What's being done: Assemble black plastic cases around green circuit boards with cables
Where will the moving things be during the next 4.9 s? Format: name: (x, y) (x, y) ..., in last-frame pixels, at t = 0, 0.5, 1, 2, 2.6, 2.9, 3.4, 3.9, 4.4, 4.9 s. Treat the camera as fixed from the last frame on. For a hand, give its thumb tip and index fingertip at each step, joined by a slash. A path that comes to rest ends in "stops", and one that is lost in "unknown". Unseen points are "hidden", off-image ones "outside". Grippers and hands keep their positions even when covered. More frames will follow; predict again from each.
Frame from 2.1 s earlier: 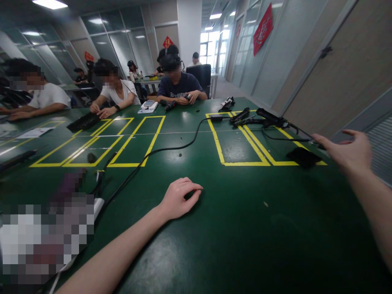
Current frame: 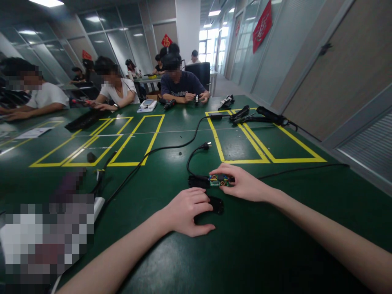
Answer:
green circuit board with black cables: (220, 180) (210, 198) (207, 194) (206, 193) (207, 189) (208, 195) (207, 194) (204, 213) (207, 195) (207, 194)
black plastic case bottom half: (214, 205) (205, 214) (205, 214) (205, 214) (205, 214) (205, 214) (205, 214) (205, 214) (207, 200) (208, 198)
black plastic case top half: (199, 181) (199, 181) (197, 176) (205, 179) (209, 177) (207, 181) stops
left hand: (215, 226)/(213, 214) (205, 204)/(205, 198) (197, 194)/(194, 197) (195, 186)/(198, 186) (194, 184)/(199, 174) (200, 194)/(201, 185) (200, 193)/(202, 186) (200, 216)/(197, 210) (197, 197)/(198, 195) (193, 194)/(195, 195)
right hand: (222, 189)/(208, 178) (208, 204)/(197, 198) (208, 209)/(197, 182) (211, 185)/(208, 185) (211, 173)/(216, 173) (208, 183)/(213, 183) (209, 185)/(210, 186) (208, 212)/(218, 212) (217, 195)/(215, 196) (219, 192)/(222, 193)

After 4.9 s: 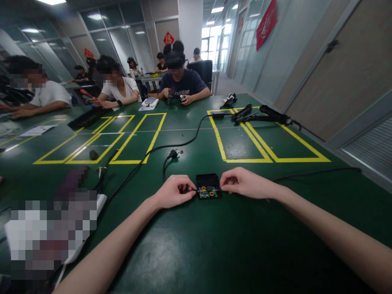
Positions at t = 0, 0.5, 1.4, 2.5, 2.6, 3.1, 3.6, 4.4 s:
black plastic case top half: (207, 180) (207, 180) (210, 182) (212, 191) (213, 191) (212, 191) (205, 193) (213, 191)
left hand: (194, 193)/(196, 194) (197, 191)/(194, 198) (197, 188)/(198, 183) (196, 182)/(196, 184) (199, 188)/(199, 187) (196, 181)/(200, 187) (196, 179)/(196, 190) (191, 174)/(193, 184)
right hand: (220, 190)/(223, 192) (218, 191)/(223, 193) (220, 190)/(221, 183) (236, 170)/(259, 181) (241, 173)/(264, 185) unknown

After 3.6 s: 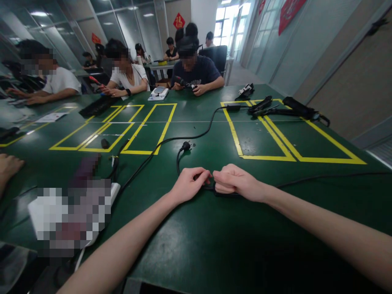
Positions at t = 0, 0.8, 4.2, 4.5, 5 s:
green circuit board with black cables: hidden hidden (295, 165) (270, 166) (262, 173)
black plastic case bottom half: (224, 194) (226, 194) (275, 167) (225, 175) (225, 201)
black plastic case top half: (223, 189) (227, 187) (275, 162) (206, 182) (204, 188)
left hand: (209, 173)/(208, 185) (205, 168)/(205, 179) (205, 171)/(206, 181) (218, 188)/(218, 175) (208, 191)/(221, 191)
right hand: (212, 173)/(236, 189) (232, 197)/(228, 189) (282, 163)/(286, 163) (262, 170)/(257, 162) (256, 176)/(250, 169)

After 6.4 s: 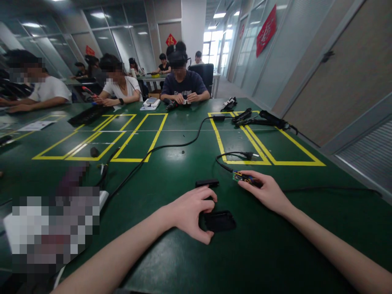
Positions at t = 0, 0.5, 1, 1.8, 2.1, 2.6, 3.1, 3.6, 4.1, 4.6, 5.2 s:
green circuit board with black cables: (243, 178) (211, 187) (214, 188) (211, 190) (211, 191) (211, 192) (209, 188) (210, 188) (211, 190) (208, 204) (207, 198)
black plastic case bottom half: (219, 221) (213, 214) (213, 214) (213, 214) (213, 214) (213, 215) (211, 202) (210, 202) (210, 202) (206, 209) (201, 200)
black plastic case top half: (207, 184) (199, 173) (180, 176) (193, 172) (202, 175) stops
left hand: (208, 236)/(203, 219) (209, 225)/(201, 205) (187, 175)/(183, 176) (182, 183)/(196, 178) (195, 202)/(207, 183) (190, 184)/(191, 163) (191, 182)/(181, 168) (194, 189)/(180, 193) (200, 189)/(197, 191) (209, 219)/(201, 201) (206, 206)/(202, 194)
right hand: (238, 181)/(235, 175) (209, 194)/(201, 181) (211, 191)/(206, 186) (209, 195)/(204, 189) (211, 195)/(204, 187) (213, 216)/(199, 178) (210, 194)/(202, 175) (212, 192)/(206, 178) (219, 195)/(209, 186) (214, 205)/(208, 202) (213, 195)/(206, 193)

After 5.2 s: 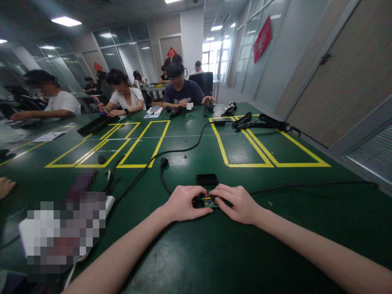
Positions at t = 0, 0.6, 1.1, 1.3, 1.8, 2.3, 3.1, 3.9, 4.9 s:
black plastic case top half: (207, 180) (207, 180) (207, 180) (207, 180) (207, 180) (207, 180) (207, 180) (210, 188) (211, 193)
left hand: (210, 210)/(205, 198) (205, 203)/(205, 192) (204, 203)/(206, 192) (203, 203)/(207, 193) (204, 204)/(206, 194) (197, 198)/(200, 200) (195, 191)/(202, 188) (205, 210)/(204, 184) (206, 209)/(206, 192)
right hand: (216, 198)/(209, 197) (217, 189)/(212, 193) (222, 197)/(213, 194) (221, 195)/(213, 194) (220, 196)/(212, 197) (223, 187)/(221, 194) (220, 185)/(212, 177) (218, 188)/(210, 184) (220, 195)/(209, 194)

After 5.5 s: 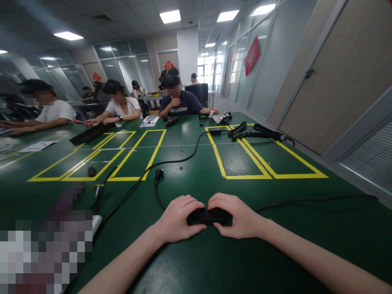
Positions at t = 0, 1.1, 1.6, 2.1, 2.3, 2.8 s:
left hand: (204, 226)/(204, 213) (207, 221)/(205, 208) (205, 213)/(197, 217) (205, 218)/(200, 205) (204, 218)/(199, 210) (204, 213)/(202, 210)
right hand: (218, 223)/(209, 215) (209, 220)/(204, 208) (215, 216)/(203, 208) (211, 219)/(205, 204) (210, 216)/(206, 206) (209, 224)/(201, 202)

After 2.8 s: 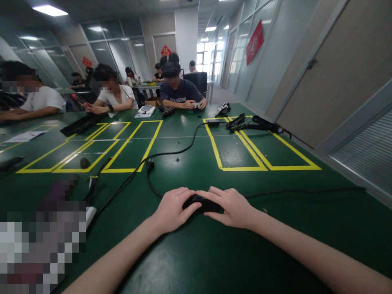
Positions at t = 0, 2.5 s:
black plastic case bottom half: (203, 208) (286, 166)
black plastic case top half: (203, 202) (304, 168)
left hand: (200, 204)/(197, 201) (199, 210)/(204, 211)

